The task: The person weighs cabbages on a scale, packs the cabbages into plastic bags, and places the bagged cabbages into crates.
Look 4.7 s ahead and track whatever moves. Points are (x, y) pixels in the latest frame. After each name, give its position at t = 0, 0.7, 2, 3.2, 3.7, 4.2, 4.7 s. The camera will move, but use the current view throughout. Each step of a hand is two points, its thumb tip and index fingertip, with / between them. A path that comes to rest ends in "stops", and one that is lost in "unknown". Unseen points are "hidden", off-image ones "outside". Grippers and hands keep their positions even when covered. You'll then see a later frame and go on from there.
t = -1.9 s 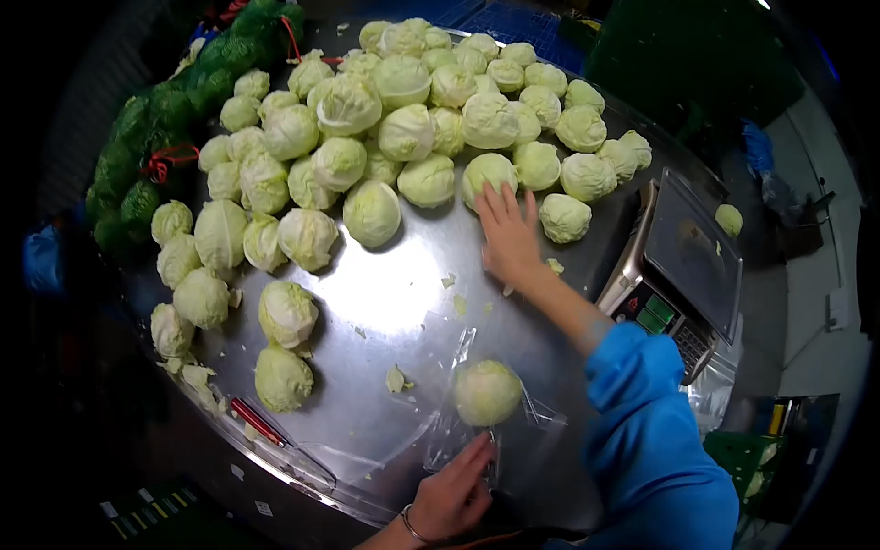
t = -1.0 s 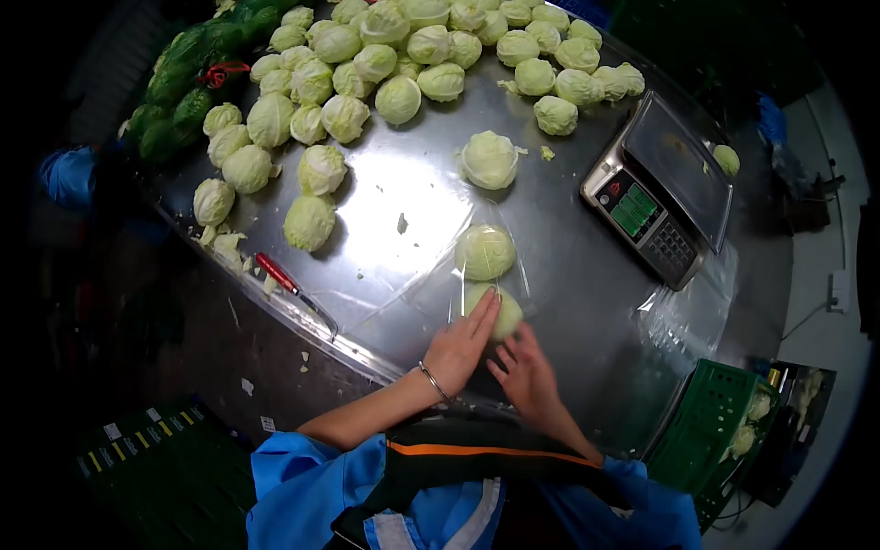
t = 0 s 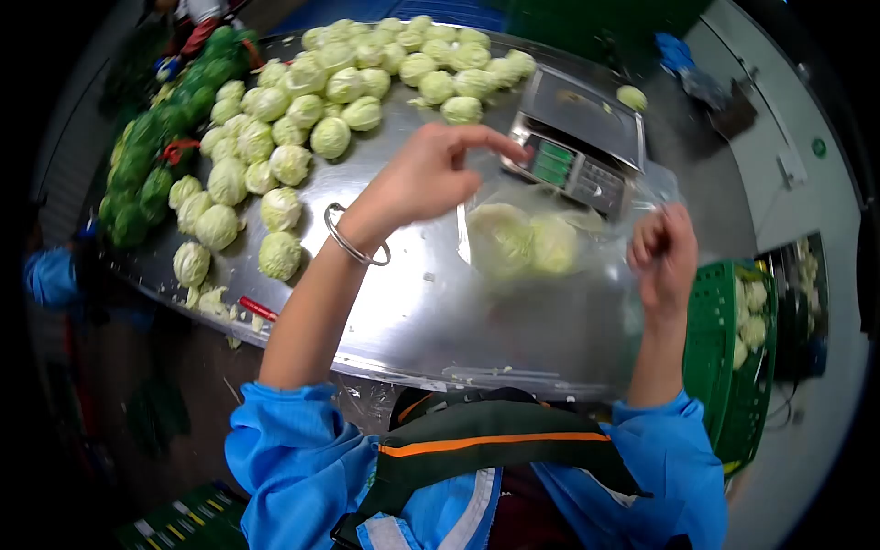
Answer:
round pale green cabbage: (550, 243) (595, 303) (592, 302) (592, 302) (551, 307) (509, 325) (506, 337)
round pale green cabbage: (500, 241) (552, 301) (551, 299) (551, 299) (501, 296) (459, 327) (464, 335)
clear plastic bag: (536, 236) (595, 318) (570, 312) (575, 304) (556, 303) (485, 323) (499, 331)
left hand: (464, 198)/(518, 172) (552, 291)/(556, 269) (505, 313)/(502, 325) (520, 309)/(522, 287) (485, 230)/(488, 241) (426, 310)/(424, 322) (493, 348)/(489, 314)
right hand: (670, 207)/(664, 229) (645, 321)/(646, 335) (503, 355)/(509, 350) (634, 327)/(648, 296) (637, 273)/(632, 273) (546, 317)/(539, 330) (553, 329)/(551, 332)

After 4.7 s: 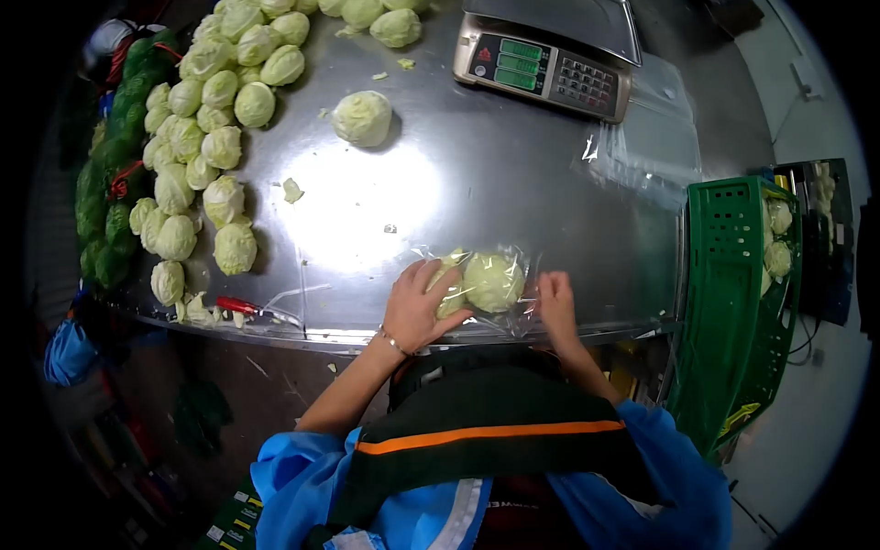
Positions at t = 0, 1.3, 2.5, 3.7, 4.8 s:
round pale green cabbage: (492, 280) (782, 296) hidden hidden hidden
round pale green cabbage: (441, 287) (762, 291) hidden hidden hidden
clear plastic bag: (474, 286) (783, 291) hidden hidden hidden
large pale cabbage: (362, 118) (362, 118) (362, 118) (520, 88) (508, 165)
clear plastic bag: hidden (686, 176) (545, 223) (391, 197) (360, 299)
left hand: (467, 312)/(456, 272) (675, 193)/(678, 183) (445, 199)/(437, 190) (401, 281)/(414, 262) (403, 299)/(394, 298)
right hand: (542, 272)/(541, 275) (783, 304)/(772, 279) unknown

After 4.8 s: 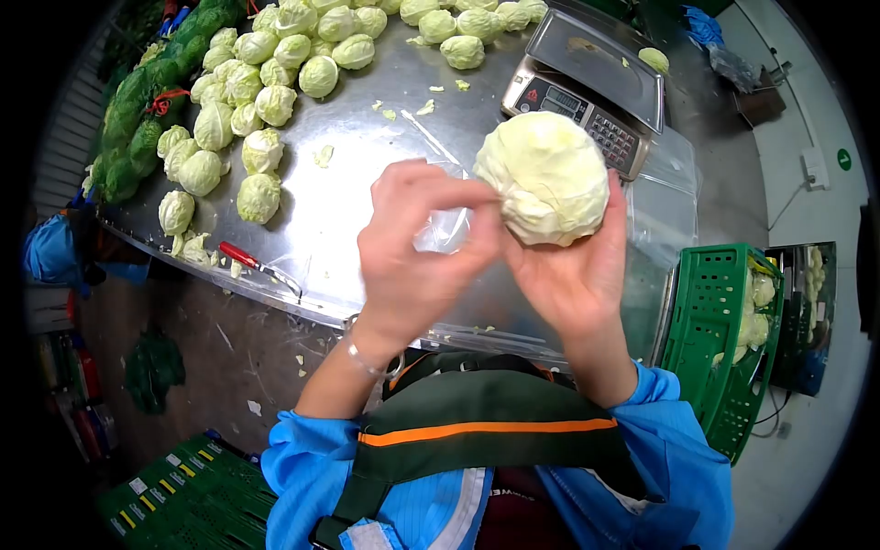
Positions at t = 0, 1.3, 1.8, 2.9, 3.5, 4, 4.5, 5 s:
large pale cabbage: (542, 179) (414, 172) (414, 172) (388, 166) (400, 168) (547, 181) (555, 197) (594, 208)
whitish leafy cabbage: (263, 151) (263, 151) (261, 143) (375, 199) (387, 182) (541, 178) (539, 189) (571, 192)
clear plastic bag: (443, 206) (398, 182) (357, 151) (384, 184) (409, 171) (578, 191) (580, 193) (597, 199)
left hand: (474, 218)/(477, 206) (402, 236)/(404, 186) (274, 148)/(249, 122) (360, 185)/(346, 184) (331, 157)/(341, 146) (527, 125)/(529, 123) (582, 110)/(581, 106) (543, 167)/(547, 163)
right hand: (617, 173)/(539, 147) (445, 200)/(463, 163) (417, 128)/(413, 118) (399, 129)/(394, 137) (469, 108)/(453, 113) (654, 164)/(647, 160) (644, 187)/(634, 183) (675, 175)/(667, 179)

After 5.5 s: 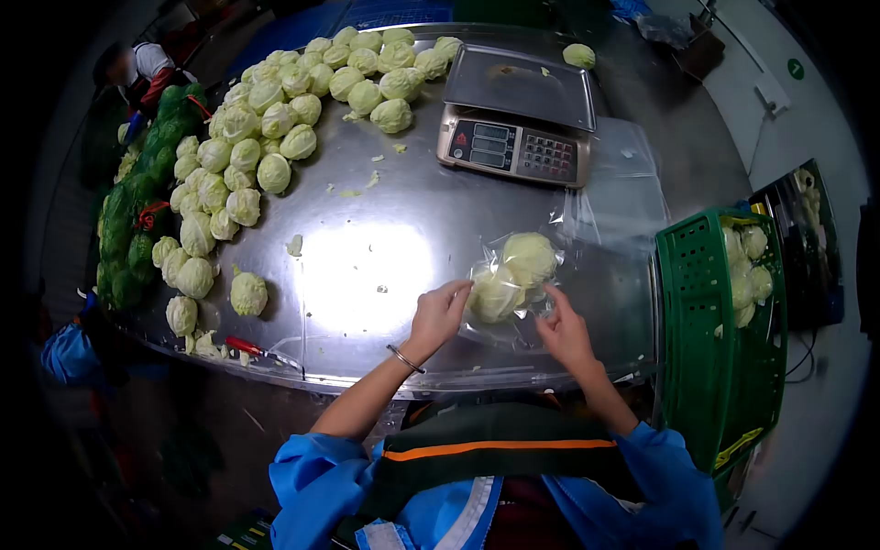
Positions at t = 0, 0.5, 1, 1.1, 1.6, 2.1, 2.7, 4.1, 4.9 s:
large pale cabbage: (529, 258) (560, 281) (539, 271) (534, 275) (529, 278) (529, 278) (529, 278) (504, 307) (500, 307)
whitish leafy cabbage: (494, 293) (521, 277) (492, 290) (488, 294) (485, 294) (485, 294) (485, 294) (448, 324) (465, 319)
clear plastic bag: (512, 285) (555, 263) (499, 303) (496, 305) (493, 315) (489, 313) (496, 307) (476, 321) (482, 316)
left hand: (466, 290)/(467, 280) (510, 200)/(520, 198) (430, 311)/(427, 306) (425, 322)/(420, 324) (427, 320)/(421, 333) (421, 319)/(419, 332) (445, 327)/(451, 308) (401, 292)/(409, 305) (475, 337)/(470, 294)
right hand: (546, 314)/(547, 292) (656, 235)/(657, 219) (528, 321)/(531, 299) (481, 346)/(478, 325) (401, 403)/(400, 401) (406, 384)/(416, 381) (540, 332)/(541, 302) (545, 295)/(532, 315) (526, 287)/(522, 281)

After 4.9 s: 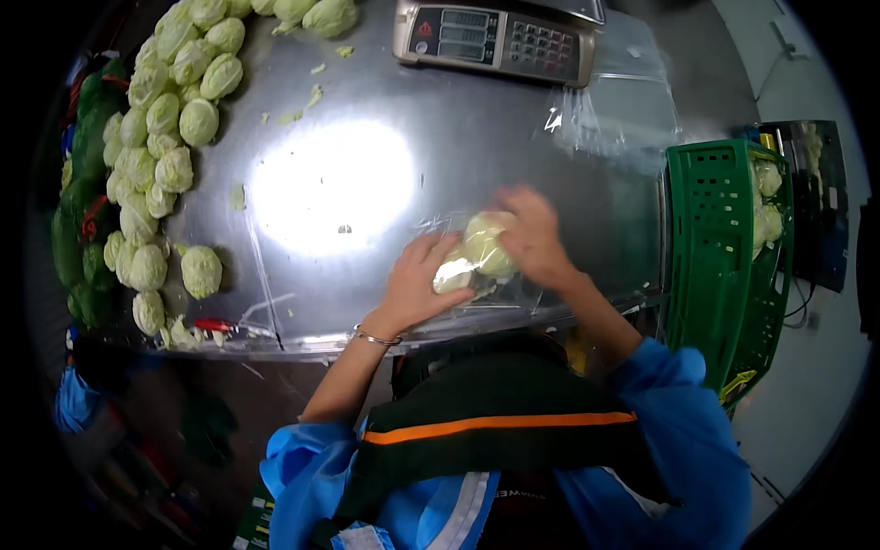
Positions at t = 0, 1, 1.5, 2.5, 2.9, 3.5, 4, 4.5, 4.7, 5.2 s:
large pale cabbage: (492, 242) (781, 277) (748, 229) hidden hidden hidden hidden hidden hidden hidden
whitish leafy cabbage: (451, 268) (762, 274) (727, 250) hidden hidden hidden hidden hidden hidden hidden
clear plastic bag: (470, 257) (770, 273) (738, 239) hidden hidden hidden hidden hidden hidden hidden
clear plastic bag: hidden (664, 134) (634, 130) (298, 255) (303, 235) (361, 235) (271, 254) (259, 242) (262, 282) (287, 308)
small pale green cabbage: outside outside outside outside outside (456, 278) (370, 216) (334, 202) (379, 214) (379, 214)
crinkled green cabbage: (201, 271) (201, 271) (201, 271) (201, 271) (201, 271) (201, 271) (201, 271) (201, 271) (201, 271) (172, 296)
left hand: (466, 289)/(455, 235) (652, 144)/(651, 133) (635, 127)/(626, 119) (354, 290)/(347, 281) (380, 269)/(378, 250) (398, 283)/(398, 264) (310, 297)/(267, 248) (195, 269)/(173, 235) (160, 258)/(135, 264) (160, 321)/(166, 280)
right hand: (526, 221)/(519, 210) (773, 281)/(763, 261) (729, 276)/(713, 267) (345, 18)/outside outside (432, 232)/(406, 250) (336, 221)/(329, 190) (275, 201)/(268, 186) (245, 203)/(244, 188) (281, 229)/(288, 227)

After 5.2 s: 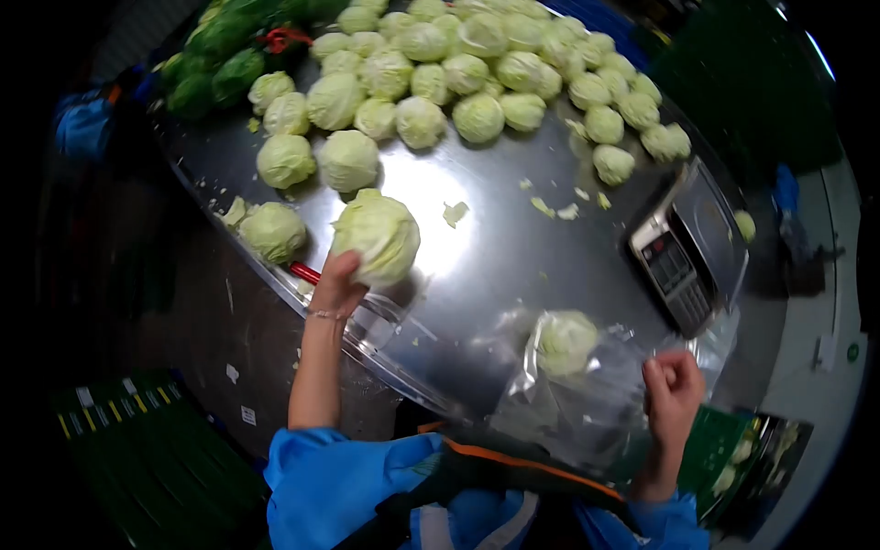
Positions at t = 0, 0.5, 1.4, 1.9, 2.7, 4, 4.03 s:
clear plastic bag: (575, 392) (602, 421) (641, 351) (596, 371) (591, 368) (643, 399) (642, 402)
small pale green cabbage: (564, 342) (564, 342) (564, 342) (564, 342) (564, 342) (593, 339) (594, 341)
crinkled green cabbage: (375, 239) (527, 358) (412, 290) stops
pale ruffled cabbage: (419, 122) (419, 122) (419, 122) (419, 122) (418, 118) (606, 370) (607, 368)
round light green cabbage: (285, 159) (285, 159) (285, 159) (288, 155) (365, 208) stops
left hand: (361, 254)/(368, 211) (522, 374)/(541, 320) (320, 203)/(272, 167) (307, 176)/(281, 133) (413, 114)/(390, 72) (643, 384)/(617, 356) (638, 385)/(608, 349)
right hand: (645, 361)/(651, 365) (663, 377)/(659, 379) (705, 352)/(705, 352) (685, 359)/(682, 369) (674, 359)/(672, 371) (690, 369)/(682, 367) (692, 370)/(685, 369)

